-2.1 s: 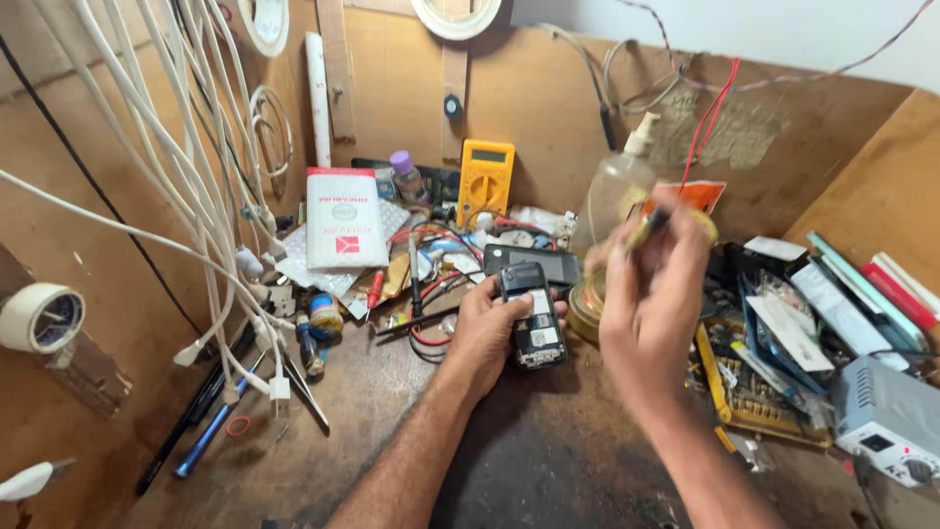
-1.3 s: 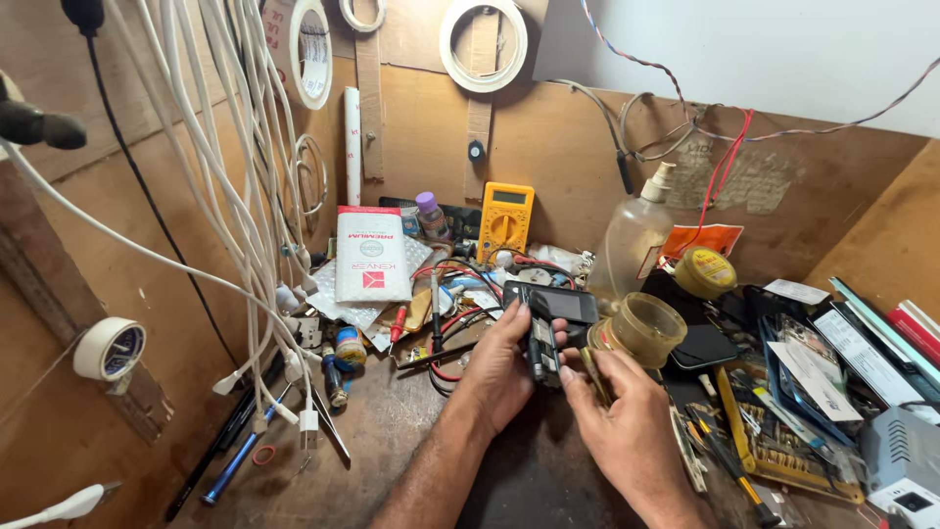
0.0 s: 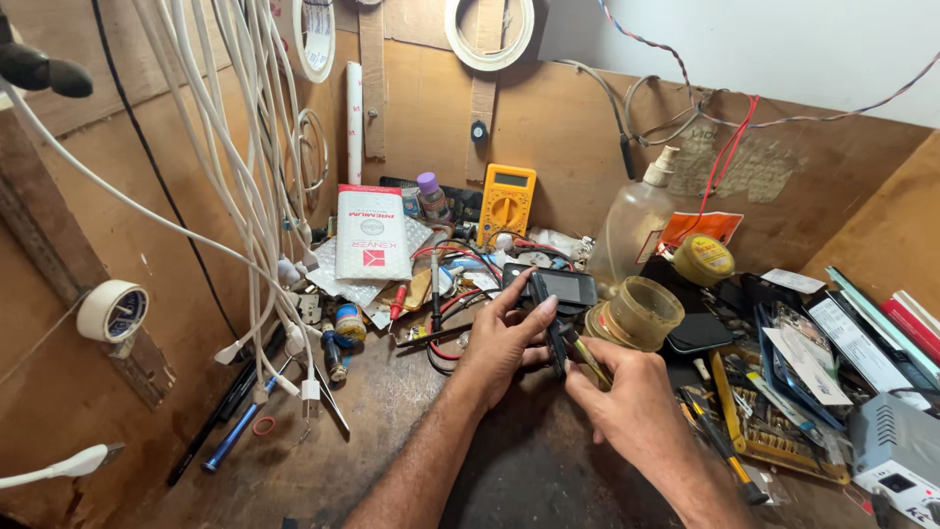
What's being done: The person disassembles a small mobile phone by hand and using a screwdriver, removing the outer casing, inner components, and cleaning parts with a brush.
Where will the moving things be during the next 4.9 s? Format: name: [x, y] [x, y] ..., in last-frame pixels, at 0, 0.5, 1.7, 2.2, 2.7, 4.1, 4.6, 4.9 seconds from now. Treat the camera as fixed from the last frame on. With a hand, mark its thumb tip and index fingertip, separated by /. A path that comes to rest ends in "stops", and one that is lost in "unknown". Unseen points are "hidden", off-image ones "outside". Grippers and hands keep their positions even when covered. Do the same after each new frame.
yellow-green screwdriver: [590, 360] [586, 340] [583, 293] [572, 287] [563, 285] [616, 383] [606, 368] [606, 368]
left hand: [551, 304]/[534, 269] [544, 302]/[532, 270] [561, 336]/[530, 274] stops
right hand: [570, 373]/[567, 364] [557, 348]/[558, 339] [561, 306]/[555, 303] [552, 302]/[547, 297] [551, 291]/[538, 286] [625, 395]/[623, 381] [608, 372]/[617, 357] [588, 374]/[590, 356]

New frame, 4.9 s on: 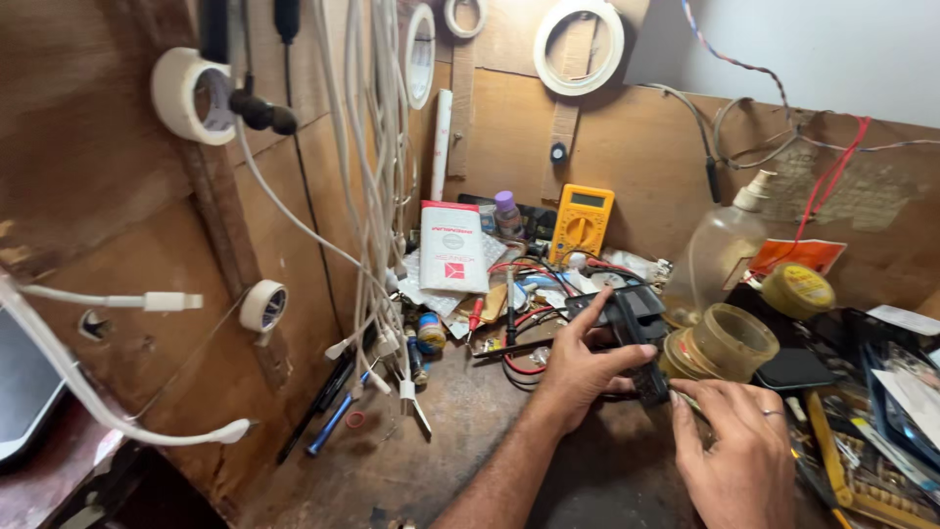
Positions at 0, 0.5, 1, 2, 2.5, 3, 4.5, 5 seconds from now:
small black mobile phone: [637, 350] [630, 349] [634, 347] [633, 350] [598, 308] [619, 367] [625, 399] [626, 404]
left hand: [649, 354]/[611, 288] [641, 347]/[601, 291] [644, 347]/[605, 290] [642, 351]/[612, 292] [600, 304]/[569, 260] [628, 326]/[634, 330] [617, 336]/[605, 324] [616, 340]/[607, 333]
right hand: [675, 403]/[678, 385] [664, 397]/[670, 381] [671, 397]/[673, 375] [662, 400]/[665, 375] [741, 397]/[740, 379] [669, 396]/[676, 381] [786, 401]/[795, 398] [835, 435]/[841, 425]

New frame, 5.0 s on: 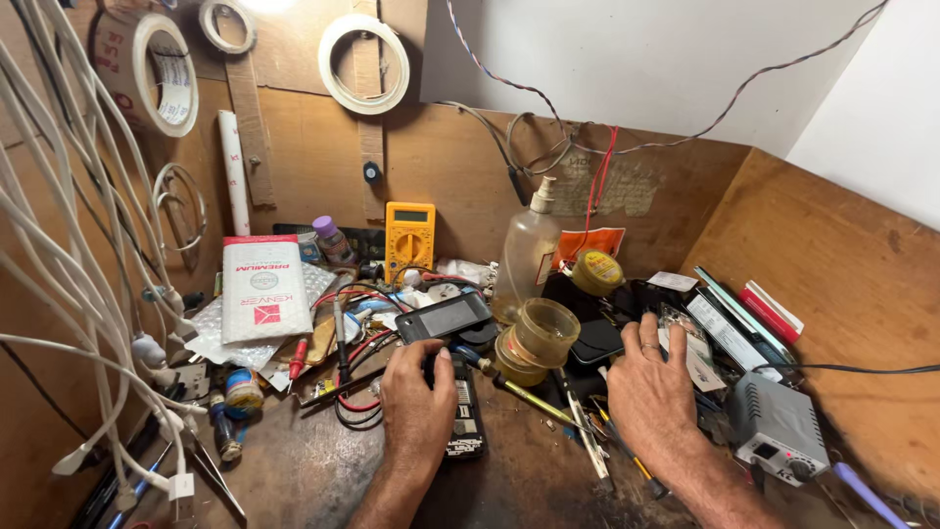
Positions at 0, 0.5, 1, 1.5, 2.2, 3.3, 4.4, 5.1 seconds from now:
flat metal pry tool with blue and yellow label: hidden hidden hidden hidden hidden hidden [623, 388] [596, 410]
left hand: [441, 352]/[435, 345] [440, 352]/[434, 347] [438, 354]/[434, 349] [439, 354]/[435, 347] [571, 384]/[583, 347] [624, 412]/[633, 373] [604, 370]/[602, 360] [502, 364]/[512, 341]
right hand: [631, 389]/[635, 379] [636, 388]/[639, 386] [640, 384]/[635, 378] [653, 376]/[648, 370] [681, 433]/[688, 446] [684, 435]/[694, 436] [625, 408]/[630, 407] [591, 405]/[586, 396]

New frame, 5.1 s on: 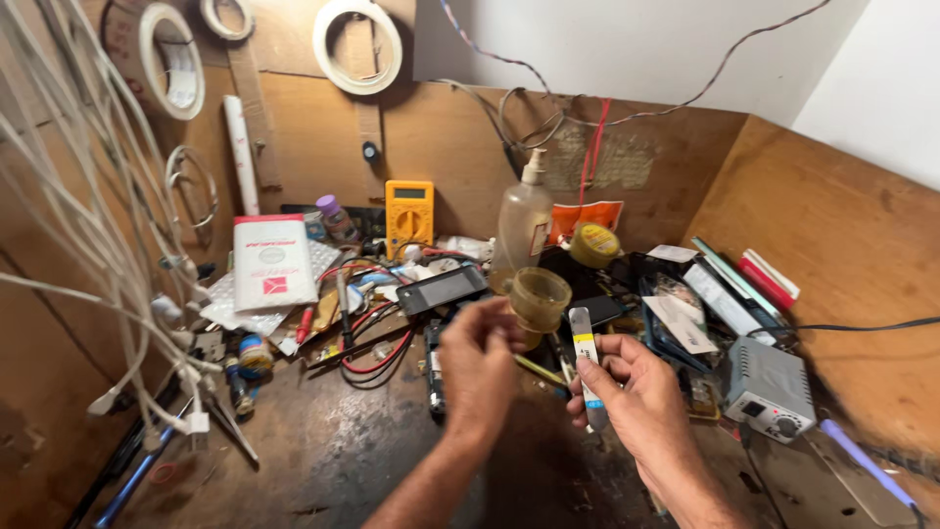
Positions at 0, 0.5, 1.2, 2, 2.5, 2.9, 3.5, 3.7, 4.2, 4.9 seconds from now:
small black mobile phone: [436, 375] [436, 375] [436, 375] [436, 375] [436, 375] [436, 375] [436, 375] [444, 369] [460, 356] [445, 352]
flat metal pry tool with blue and yellow label: [587, 367] [547, 361] [535, 378] [665, 376] [742, 375] [742, 389] [617, 342] [521, 345] [488, 369] [508, 373]
left hand: [498, 326]/[507, 305] [506, 368]/[510, 371] [441, 338]/[432, 338] [729, 427]/[752, 366] [714, 417]/[727, 366] [709, 418]/[722, 359] [580, 343]/[585, 282] [491, 340]/[474, 290] [456, 357]/[426, 344] [434, 323]/[458, 326]
right hand: [582, 362]/[579, 355] [542, 362]/[542, 355] [519, 378]/[531, 387] [797, 420]/[801, 399] [777, 411]/[774, 397] [778, 418]/[776, 398] [599, 339]/[610, 320] [511, 346]/[521, 337] [475, 370]/[484, 367] [485, 368]/[484, 375]

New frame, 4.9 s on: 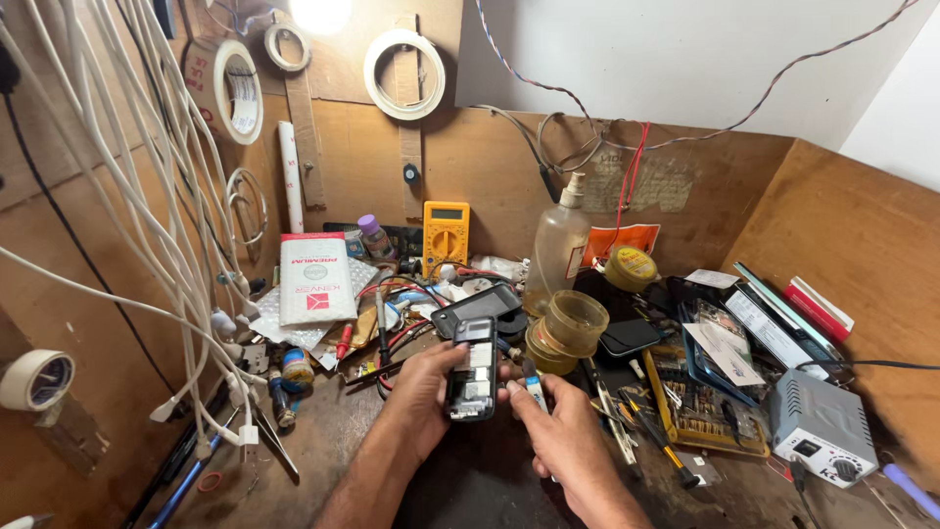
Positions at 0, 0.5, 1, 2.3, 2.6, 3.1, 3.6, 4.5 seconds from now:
flat metal pry tool with blue and yellow label: [536, 394] [533, 381] [510, 385] [509, 347] [495, 330] hidden hidden [507, 344]
left hand: [462, 341]/[486, 345] [465, 341]/[473, 328] [477, 351]/[477, 337] [483, 358]/[475, 330] [485, 358]/[473, 323] [484, 353]/[474, 330] [487, 356]/[473, 338] [495, 363]/[477, 327]
right hand: [513, 388]/[511, 395] [527, 376]/[523, 367] [507, 391]/[512, 372] [507, 353]/[513, 333] [484, 330]/[480, 308] [473, 328]/[472, 310] [475, 326]/[474, 310] [491, 328]/[490, 321]

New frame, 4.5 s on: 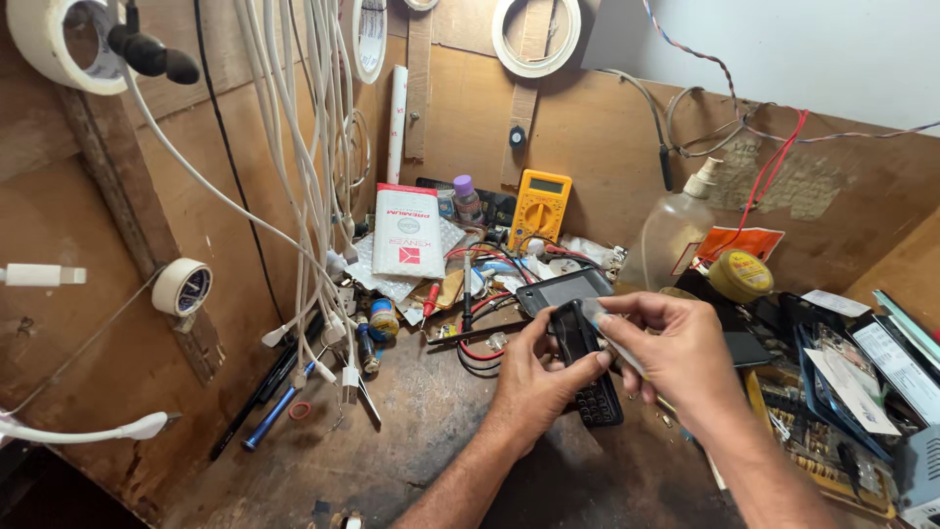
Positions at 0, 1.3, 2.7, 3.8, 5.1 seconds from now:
small black mobile phone: [586, 363] [586, 337] [589, 321] [600, 316] [589, 319]
flat metal pry tool with blue and yellow label: [617, 339] [629, 306] [621, 285] [641, 295] [678, 289]
left hand: [603, 358]/[582, 316] [596, 369]/[577, 287] [598, 351]/[582, 273] [597, 348]/[597, 276] [593, 351]/[588, 268]
right hand: [604, 319]/[599, 312] [617, 318]/[622, 290] [619, 291]/[617, 272] [637, 305]/[636, 282] [643, 293]/[640, 281]

